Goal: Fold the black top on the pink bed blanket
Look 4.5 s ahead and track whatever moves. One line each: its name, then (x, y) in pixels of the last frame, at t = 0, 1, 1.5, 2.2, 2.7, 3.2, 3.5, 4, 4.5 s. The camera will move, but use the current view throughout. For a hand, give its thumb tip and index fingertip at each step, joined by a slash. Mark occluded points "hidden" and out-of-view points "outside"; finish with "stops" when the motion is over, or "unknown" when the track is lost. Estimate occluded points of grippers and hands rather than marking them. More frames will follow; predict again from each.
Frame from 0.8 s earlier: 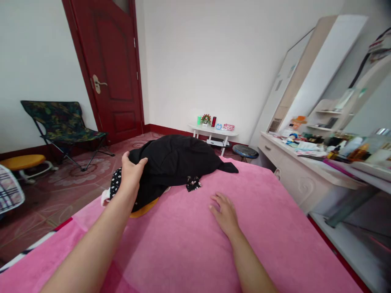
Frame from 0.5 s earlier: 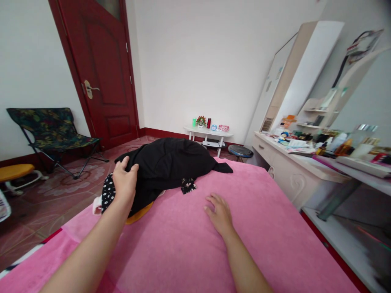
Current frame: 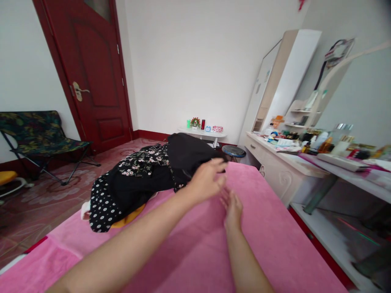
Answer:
black long-sleeved top: (192, 155) (204, 182) (229, 191) (247, 230) (266, 228) (206, 189) (199, 219) (213, 251) (232, 227)
left hand: (223, 174)/(229, 168) (187, 199)/(188, 185) (194, 210)/(199, 211) (221, 284)/(224, 263) outside (158, 174)/(159, 168) (161, 227)/(169, 205) unknown
right hand: (232, 191)/(227, 188) (208, 201)/(205, 201) (284, 189)/(289, 186) (309, 177)/(317, 168) outside (293, 175)/(290, 174) (221, 236)/(226, 205) (281, 241)/(286, 232) (299, 184)/(309, 175)

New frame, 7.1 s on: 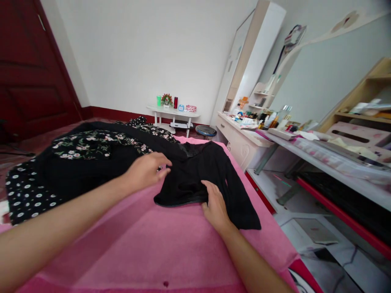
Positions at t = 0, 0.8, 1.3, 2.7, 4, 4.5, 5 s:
black long-sleeved top: (202, 175) (193, 174) (185, 175) (172, 224) (189, 194) (191, 188) (184, 179)
left hand: (166, 168)/(169, 164) (150, 172)/(153, 168) (131, 192)/(141, 181) (97, 253)/(96, 245) (177, 159)/(174, 152) (181, 158)/(184, 157) (174, 156)/(171, 143)
right hand: (208, 203)/(201, 182) (224, 185)/(220, 181) (220, 205)/(217, 195) (243, 253)/(224, 235) (201, 181)/(196, 180) (219, 162)/(220, 160) (211, 153)/(218, 148)

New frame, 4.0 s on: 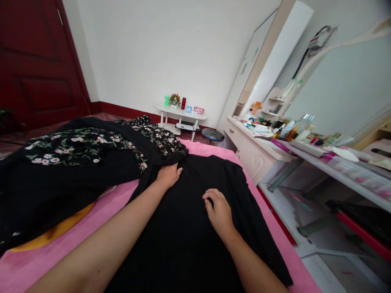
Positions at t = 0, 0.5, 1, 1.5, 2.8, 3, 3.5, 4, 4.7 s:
black long-sleeved top: (195, 224) (198, 214) (190, 200) (191, 205) (189, 235) (189, 235) (189, 235) (189, 235) (194, 235)
left hand: (181, 168)/(179, 160) (186, 168)/(190, 166) (179, 164)/(176, 149) (180, 156)/(183, 150) (182, 186)/(183, 175) (169, 200)/(172, 184) (173, 220)/(178, 198) (150, 250)/(162, 219) unknown
right hand: (209, 202)/(204, 200) (230, 176)/(231, 172) (221, 164)/(230, 158) (219, 165)/(226, 162) (215, 180)/(218, 173) (218, 193)/(221, 183) (191, 221)/(192, 199) (206, 259)/(204, 227) (279, 271)/(294, 290)

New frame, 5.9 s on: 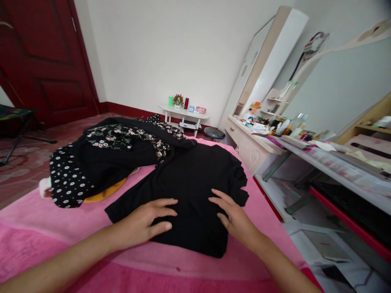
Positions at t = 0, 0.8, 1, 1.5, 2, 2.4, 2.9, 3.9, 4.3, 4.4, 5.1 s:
black long-sleeved top: (192, 194) (194, 199) (197, 210) (190, 213) (187, 200) (190, 201) (192, 202) (189, 207) (188, 206) (187, 204) (195, 200)
left hand: (168, 224)/(177, 212) (134, 180)/(133, 187) unknown
right hand: (224, 213)/(210, 198) (269, 231)/(276, 234) (288, 260)/(298, 264) (219, 206)/(211, 197) (190, 188)/(187, 191) (191, 189)/(188, 191) (191, 189)/(188, 191) (200, 172)/(201, 165) (183, 184)/(186, 180) (183, 174)/(188, 176) unknown

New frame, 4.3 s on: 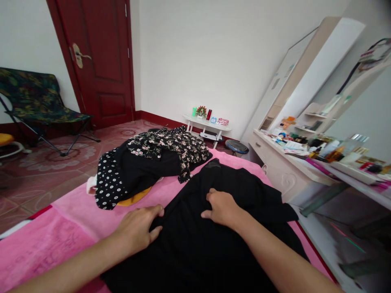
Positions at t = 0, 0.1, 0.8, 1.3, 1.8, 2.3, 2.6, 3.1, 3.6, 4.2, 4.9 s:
black long-sleeved top: (211, 232) (210, 229) (223, 230) (233, 222) (232, 223) (235, 230) (236, 252) (236, 252) (236, 252) (236, 252) (236, 247)
left hand: (158, 227)/(161, 219) (158, 227)/(161, 219) (181, 242)/(181, 233) outside (221, 208)/(220, 192) (225, 213)/(223, 195) (220, 208)/(221, 195) (217, 205)/(220, 191) (220, 226)/(221, 204) outside unknown
right hand: (207, 204)/(210, 200) (207, 192)/(212, 195) unknown

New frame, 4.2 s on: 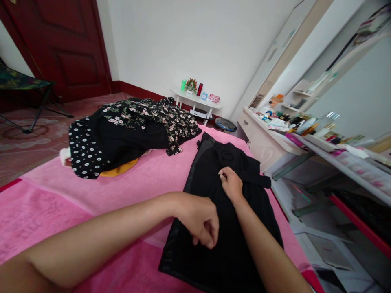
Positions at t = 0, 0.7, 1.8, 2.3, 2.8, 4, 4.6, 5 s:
black long-sleeved top: (221, 208) (219, 203) (219, 203) (220, 203) (221, 204) (217, 188) (214, 181) (210, 190)
right hand: (223, 176)/(220, 175) (245, 161)/(246, 164) (234, 174)/(235, 169) unknown

